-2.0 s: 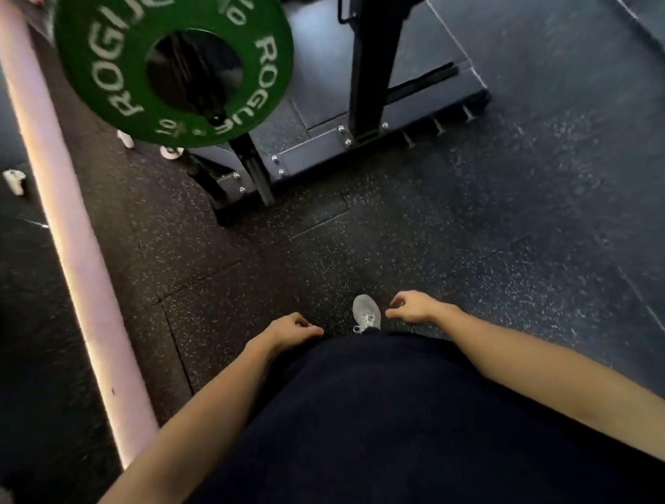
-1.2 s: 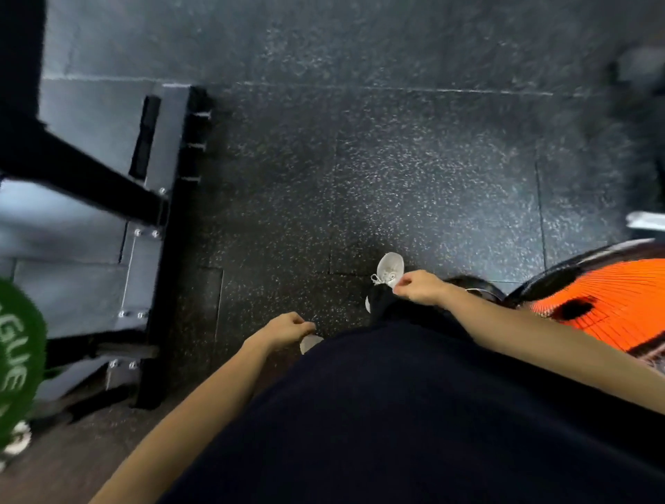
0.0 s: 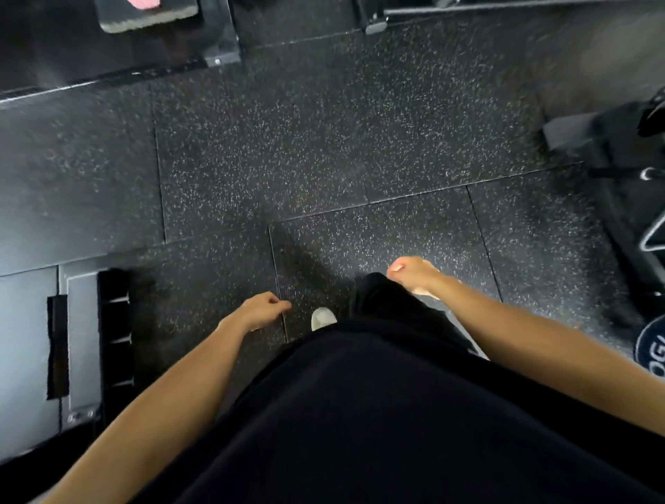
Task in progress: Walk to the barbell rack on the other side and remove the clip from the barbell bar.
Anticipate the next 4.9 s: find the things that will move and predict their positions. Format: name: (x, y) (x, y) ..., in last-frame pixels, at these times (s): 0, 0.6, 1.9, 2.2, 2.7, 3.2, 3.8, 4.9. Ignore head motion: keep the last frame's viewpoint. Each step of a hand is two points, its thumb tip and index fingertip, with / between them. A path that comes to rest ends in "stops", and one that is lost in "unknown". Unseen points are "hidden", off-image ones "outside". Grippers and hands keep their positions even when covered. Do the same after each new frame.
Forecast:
left hand: (292, 303)/(282, 308) (274, 128)/(270, 143) outside/(37, 13) outside outside outside outside outside
right hand: (388, 276)/(388, 276) (365, 89)/(365, 86) outside outside outside outside outside outside

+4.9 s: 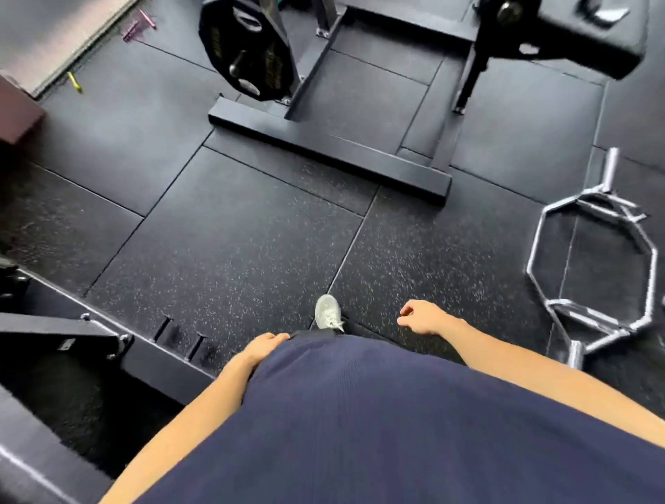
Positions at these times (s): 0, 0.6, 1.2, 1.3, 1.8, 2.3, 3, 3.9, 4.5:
left hand: (285, 330)/(281, 340) (244, 187)/(239, 202) (172, 124)/(177, 133) (156, 120)/(163, 130) (126, 105)/(139, 117) (31, 83)/(45, 109) outside unknown
right hand: (394, 312)/(398, 309) (325, 144)/(329, 147) (209, 60)/(214, 65) (186, 56)/(192, 61) (101, 55)/(104, 65) (5, 53)/outside outside unknown

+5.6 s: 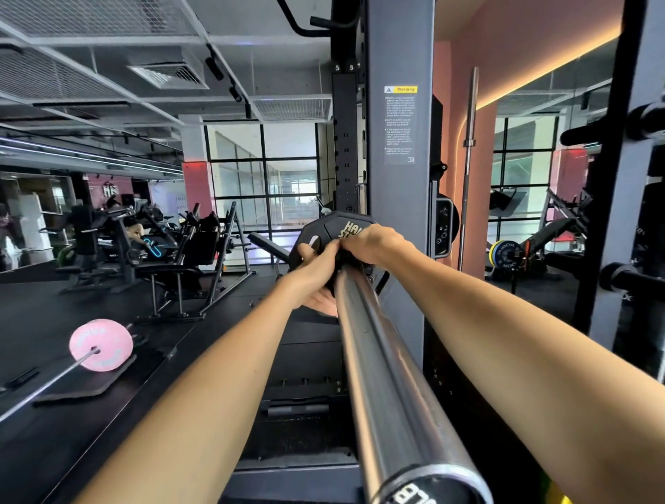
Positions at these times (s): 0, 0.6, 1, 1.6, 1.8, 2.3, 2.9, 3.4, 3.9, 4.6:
black barbell collar clip: (348, 260) (350, 264) (349, 269) (360, 306) (380, 357) outside outside (71, 400) (159, 394) (203, 443)
left hand: (341, 239)/(337, 272) (339, 257)/(337, 269) (341, 261)/(331, 267) (352, 296)/(365, 320) (369, 336)/(389, 358) (382, 503)/outside outside outside/(52, 370) (143, 438)/(149, 377) (190, 465)/(198, 426)
right hand: (341, 239)/(356, 246) (384, 241)/(381, 263) (384, 261)/(376, 275) (419, 293)/(398, 305) (452, 340)/(440, 366) (576, 490)/outside (66, 458)/outside (123, 361)/(118, 381) (176, 378)/(181, 389) (217, 434)/(220, 441)

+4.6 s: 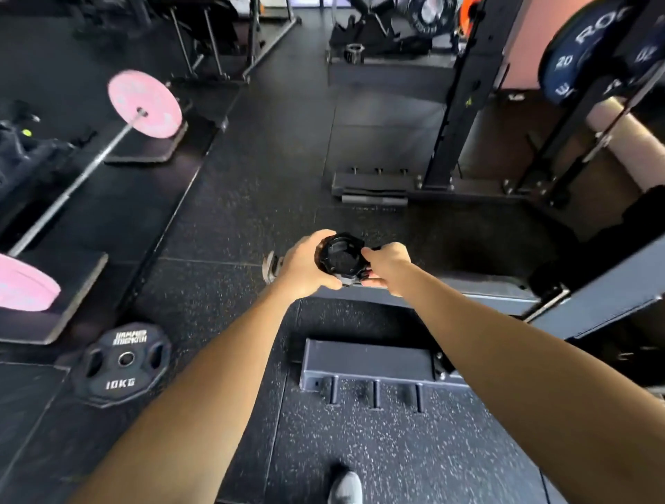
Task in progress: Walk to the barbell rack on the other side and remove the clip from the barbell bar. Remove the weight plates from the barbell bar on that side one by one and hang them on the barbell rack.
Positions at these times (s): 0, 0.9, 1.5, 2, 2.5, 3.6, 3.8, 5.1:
left hand: (341, 288)/(336, 237) (348, 276)/(329, 229) (390, 334)/(320, 220) unknown
right hand: (362, 249)/(366, 258) (375, 240)/(387, 230) (446, 285)/(464, 201) unknown

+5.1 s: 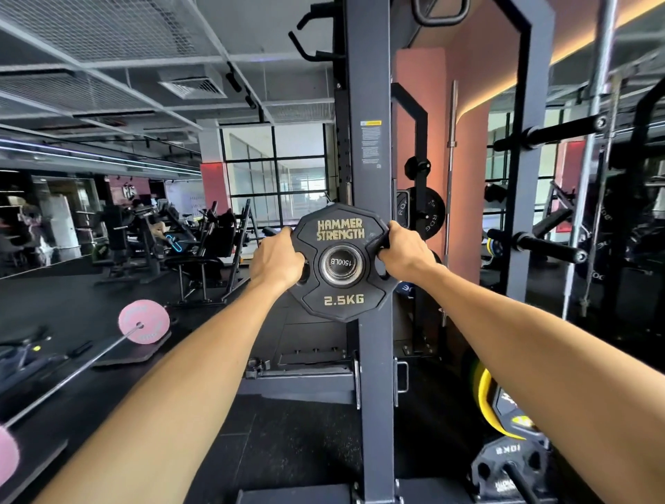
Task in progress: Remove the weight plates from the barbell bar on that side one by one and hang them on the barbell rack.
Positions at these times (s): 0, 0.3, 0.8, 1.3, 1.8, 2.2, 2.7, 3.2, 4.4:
black 2.5 kg Hammer Strength plate: (341, 264) (359, 263) (476, 242) (538, 216) (571, 202) (614, 190) (624, 154) (604, 124) (532, 138)
left hand: (289, 254)/(290, 233) (302, 251)/(301, 223) (420, 227)/(418, 209) (493, 208)/(497, 200) (531, 191)/(533, 187) (581, 180)/(580, 178) (594, 142)/(590, 140) (581, 114)/(582, 115) (512, 128)/(510, 121)
right hand: (387, 250)/(388, 241) (415, 248)/(417, 238) (541, 227)/(539, 215) (598, 204)/(594, 196) (619, 193)/(615, 187) (660, 180)/(653, 173) outside (643, 115)/(638, 118) (554, 134)/(556, 134)

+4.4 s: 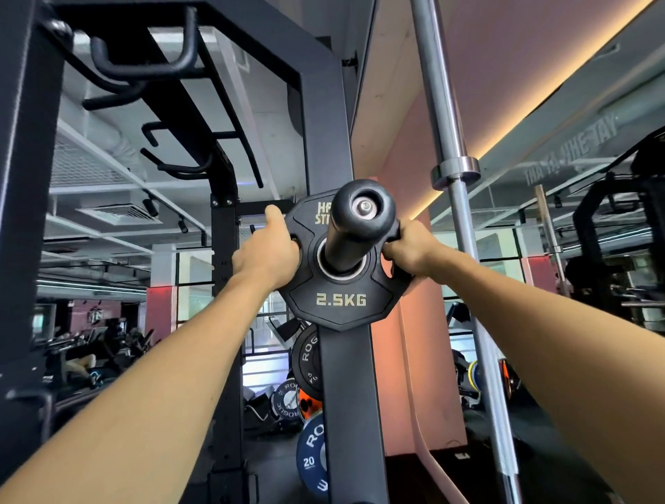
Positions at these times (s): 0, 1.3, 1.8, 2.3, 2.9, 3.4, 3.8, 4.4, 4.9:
right hand: (390, 249)/(388, 249) outside unknown

